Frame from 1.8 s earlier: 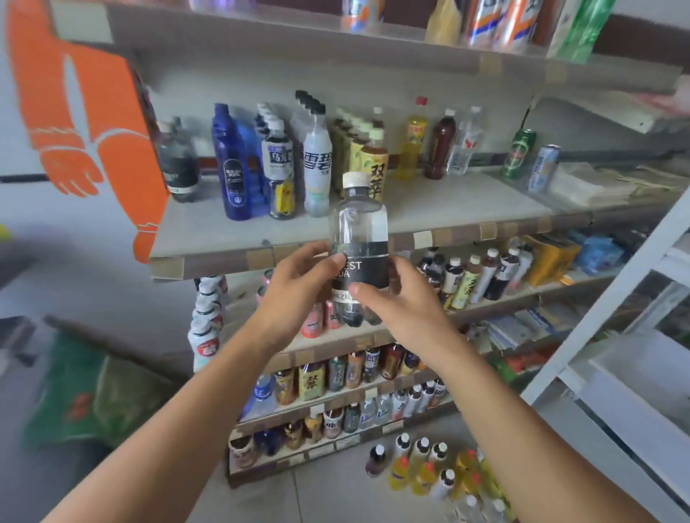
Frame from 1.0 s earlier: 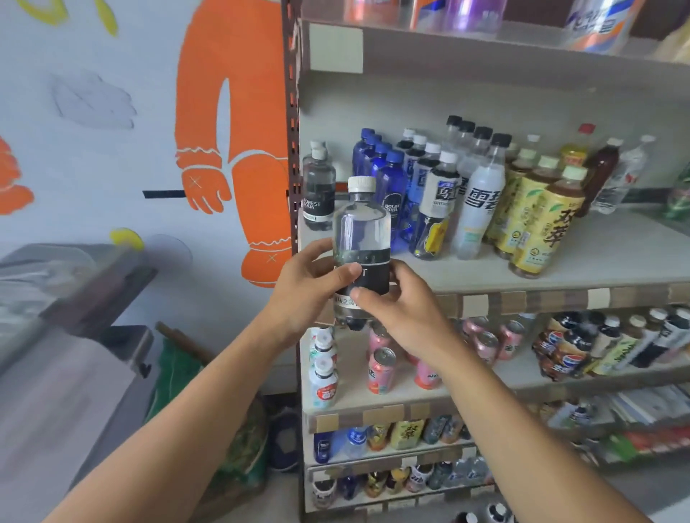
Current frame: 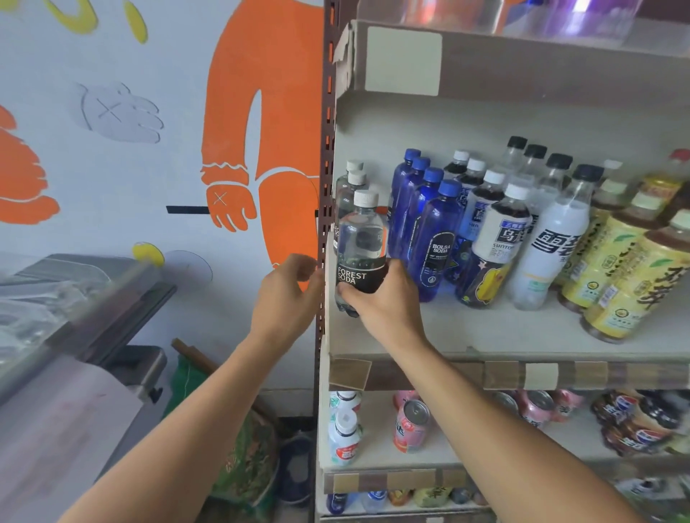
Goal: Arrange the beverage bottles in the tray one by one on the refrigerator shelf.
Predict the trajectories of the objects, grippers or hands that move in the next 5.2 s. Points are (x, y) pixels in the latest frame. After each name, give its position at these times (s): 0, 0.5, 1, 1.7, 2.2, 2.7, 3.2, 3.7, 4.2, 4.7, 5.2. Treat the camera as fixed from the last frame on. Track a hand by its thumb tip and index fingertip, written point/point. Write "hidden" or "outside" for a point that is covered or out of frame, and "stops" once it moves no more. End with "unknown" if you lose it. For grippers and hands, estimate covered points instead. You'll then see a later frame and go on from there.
clear Forest Soda bottle with black label: (362, 254) (359, 247) (356, 235) stops
left hand: (318, 269)/(316, 264) (324, 267)/(319, 261) (322, 267)/(319, 259) (326, 274)/(324, 267) (323, 279)/(319, 270) (376, 305)/(372, 288) outside/(685, 394) outside outside outside outside
right hand: (340, 284)/(370, 269) (336, 273)/(370, 260) (336, 261)/(369, 249) (334, 261)/(369, 250) (345, 280)/(364, 269) (399, 302)/(411, 291) outside outside outside outside outside

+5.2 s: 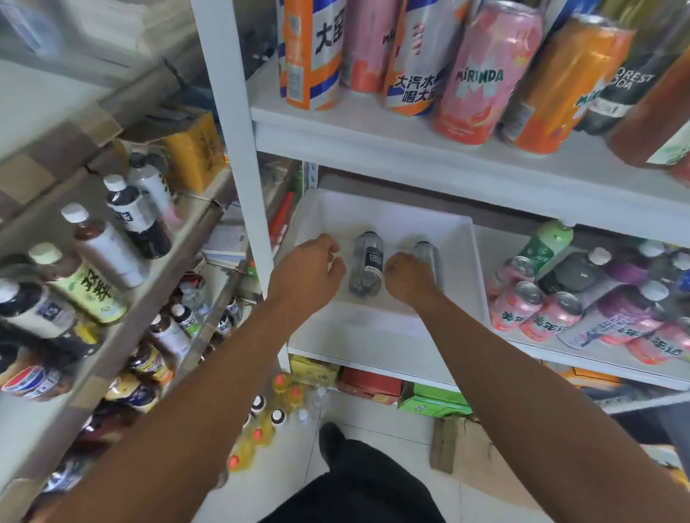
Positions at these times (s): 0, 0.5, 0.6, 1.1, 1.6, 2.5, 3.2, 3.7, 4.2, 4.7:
clear Forest Soda bottle with black label: (368, 264) (359, 259) (357, 259) (367, 251) (321, 323) hidden hidden hidden hidden hidden
left hand: (338, 254)/(335, 245) (343, 250)/(341, 243) (343, 249)/(341, 241) (335, 254)/(335, 248) (327, 307)/(317, 312) unknown
right hand: (393, 269)/(390, 274) (347, 264)/(373, 271) (342, 265)/(361, 272) (361, 266)/(371, 270) (319, 361)/(348, 307) unknown

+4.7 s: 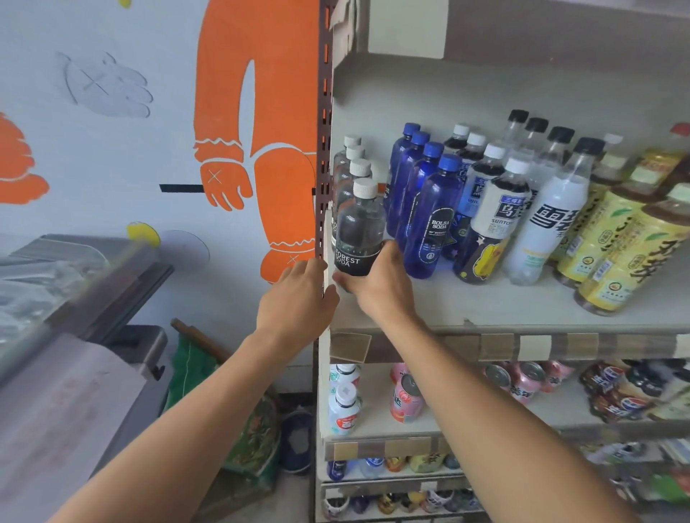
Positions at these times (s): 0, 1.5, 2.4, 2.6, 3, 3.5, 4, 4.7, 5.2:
left hand: (333, 282)/(324, 265) (491, 350)/(483, 313) outside outside outside outside outside outside outside
right hand: (332, 272)/(372, 250) (529, 365)/(551, 332) outside outside outside outside outside outside outside

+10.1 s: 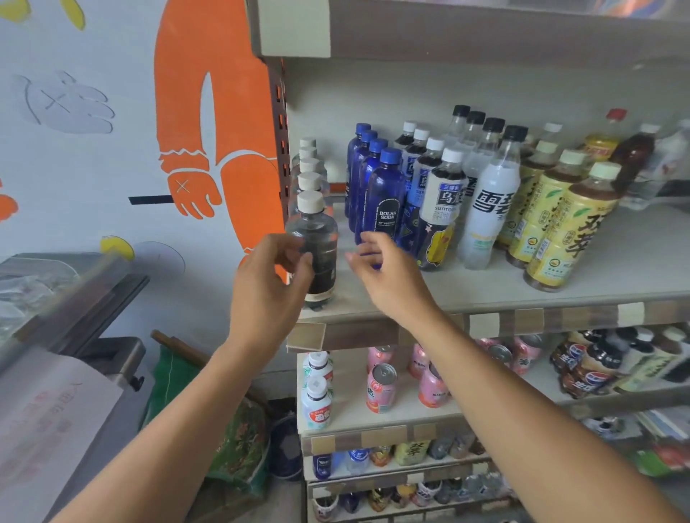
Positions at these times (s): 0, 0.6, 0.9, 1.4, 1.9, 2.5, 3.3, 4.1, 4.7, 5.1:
left hand: (304, 255)/(302, 245) (387, 267)/(359, 242) (382, 256)/(364, 230) (377, 256)/(362, 234) (395, 255)/(385, 247) (436, 247)/(413, 241) (426, 246)/(411, 239) (484, 249)/(459, 240) stops
right hand: (347, 253)/(360, 236) (394, 196)/(414, 165) (387, 191)/(398, 168) (381, 191)/(397, 169) (431, 211)/(436, 205) (460, 193)/(475, 166) (451, 192)/(462, 171) (518, 170)/(531, 157) (511, 175)/(521, 164) (533, 162)/(533, 158)

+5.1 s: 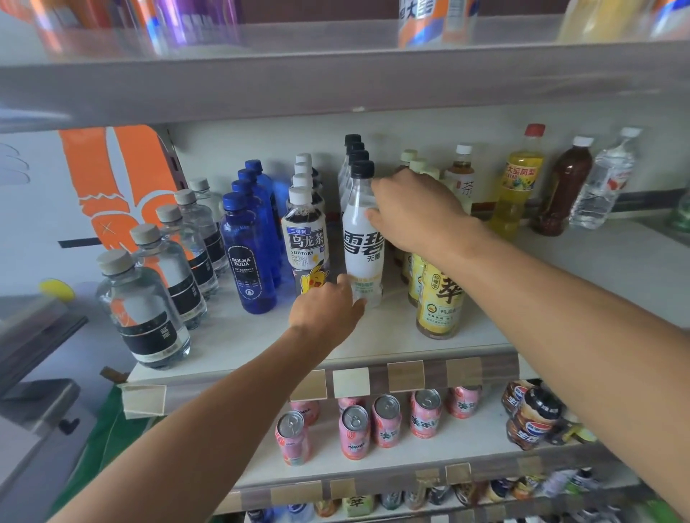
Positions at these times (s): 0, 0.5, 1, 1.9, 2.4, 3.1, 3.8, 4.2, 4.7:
yellow-label lemon tea bottle: (443, 280) (443, 280) (443, 280) (455, 269) (461, 269) (459, 270) (462, 272) (464, 272) (459, 276)
left hand: (362, 294)/(341, 286) (400, 313)/(380, 291) (443, 315)/(413, 286) (446, 311)/(418, 291) (466, 298)/(427, 283) (462, 297)/(422, 281) (457, 311)/(423, 300) (454, 315)/(417, 300) (462, 377)/(447, 350)
right hand: (373, 201)/(381, 195) (444, 211)/(450, 192) (466, 227)/(464, 191) (460, 233)/(452, 192) (454, 232)/(466, 197) (447, 234)/(459, 197) (461, 251)/(465, 213) (476, 263)/(479, 227) (514, 368)/(514, 330)

